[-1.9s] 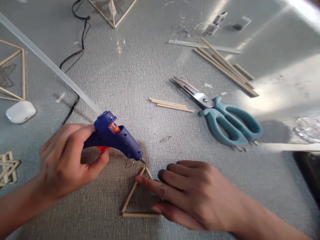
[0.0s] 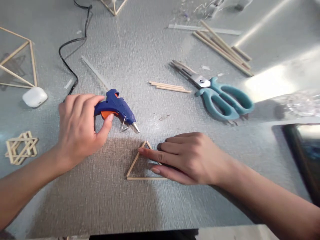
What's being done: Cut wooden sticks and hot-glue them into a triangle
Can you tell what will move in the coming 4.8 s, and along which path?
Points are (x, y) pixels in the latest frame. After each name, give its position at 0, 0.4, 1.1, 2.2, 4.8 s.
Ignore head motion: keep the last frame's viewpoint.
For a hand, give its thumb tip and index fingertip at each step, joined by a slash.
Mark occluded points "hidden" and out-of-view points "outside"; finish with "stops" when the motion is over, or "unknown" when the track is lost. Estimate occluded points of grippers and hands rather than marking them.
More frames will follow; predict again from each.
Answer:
left hand: (109, 118)/(103, 99) (129, 188)/(116, 178) (130, 179)/(115, 175) unknown

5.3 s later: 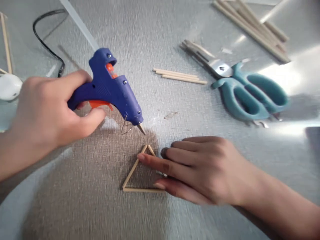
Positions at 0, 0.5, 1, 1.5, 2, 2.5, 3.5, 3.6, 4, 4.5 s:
blue hot glue gun: (106, 88) (113, 89) (120, 101) stops
left hand: (101, 108)/(88, 99) (100, 104)/(91, 89) (97, 118)/(90, 104) (101, 115)/(93, 106) (100, 115)/(90, 109) (100, 113)/(93, 103) (104, 113)/(102, 100) (103, 113)/(101, 101) (104, 114)/(100, 102) (102, 113)/(105, 99)

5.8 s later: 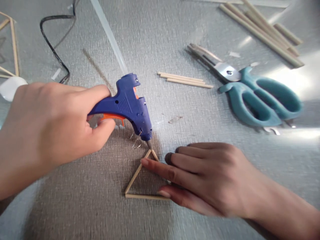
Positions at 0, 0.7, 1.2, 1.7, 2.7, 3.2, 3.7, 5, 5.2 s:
left hand: (105, 115)/(106, 103) (103, 115)/(104, 106) (106, 117)/(95, 110) (103, 120)/(91, 113) unknown

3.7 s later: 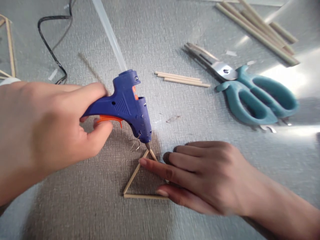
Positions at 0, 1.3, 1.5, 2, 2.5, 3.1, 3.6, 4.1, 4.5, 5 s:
blue hot glue gun: (123, 104) (122, 103) (123, 104) (123, 102) (121, 102) (124, 104) (114, 99) (104, 95) (110, 97) (109, 99)
left hand: (102, 119)/(92, 111) (101, 121)/(95, 110) (103, 119)/(88, 110) (100, 121)/(92, 108) (99, 119)/(90, 107) (103, 122)/(94, 103) unknown

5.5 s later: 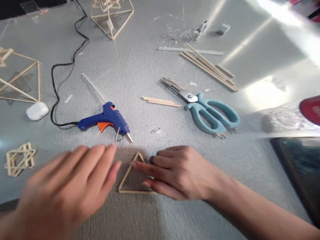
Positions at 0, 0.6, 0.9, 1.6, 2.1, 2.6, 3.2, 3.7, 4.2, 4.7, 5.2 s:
right hand: (147, 182)/(136, 164) (155, 164)/(146, 157) (155, 164)/(145, 156) (155, 163)/(145, 156) (157, 153)/(144, 149) (156, 154)/(140, 151) (155, 156)/(139, 153) (155, 156)/(138, 153) (156, 159)/(139, 156) (159, 167)/(142, 161) (176, 168)/(160, 170)

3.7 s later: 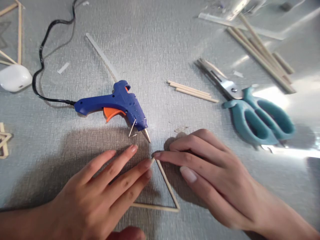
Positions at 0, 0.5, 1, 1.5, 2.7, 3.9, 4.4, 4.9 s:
right hand: (185, 167)/(157, 158) (186, 172)/(158, 162) (187, 181)/(161, 169) (227, 195)/(192, 189) (189, 173)/(184, 181) (176, 199)/(168, 188) (186, 206)/(170, 199) (171, 177)/(166, 166)

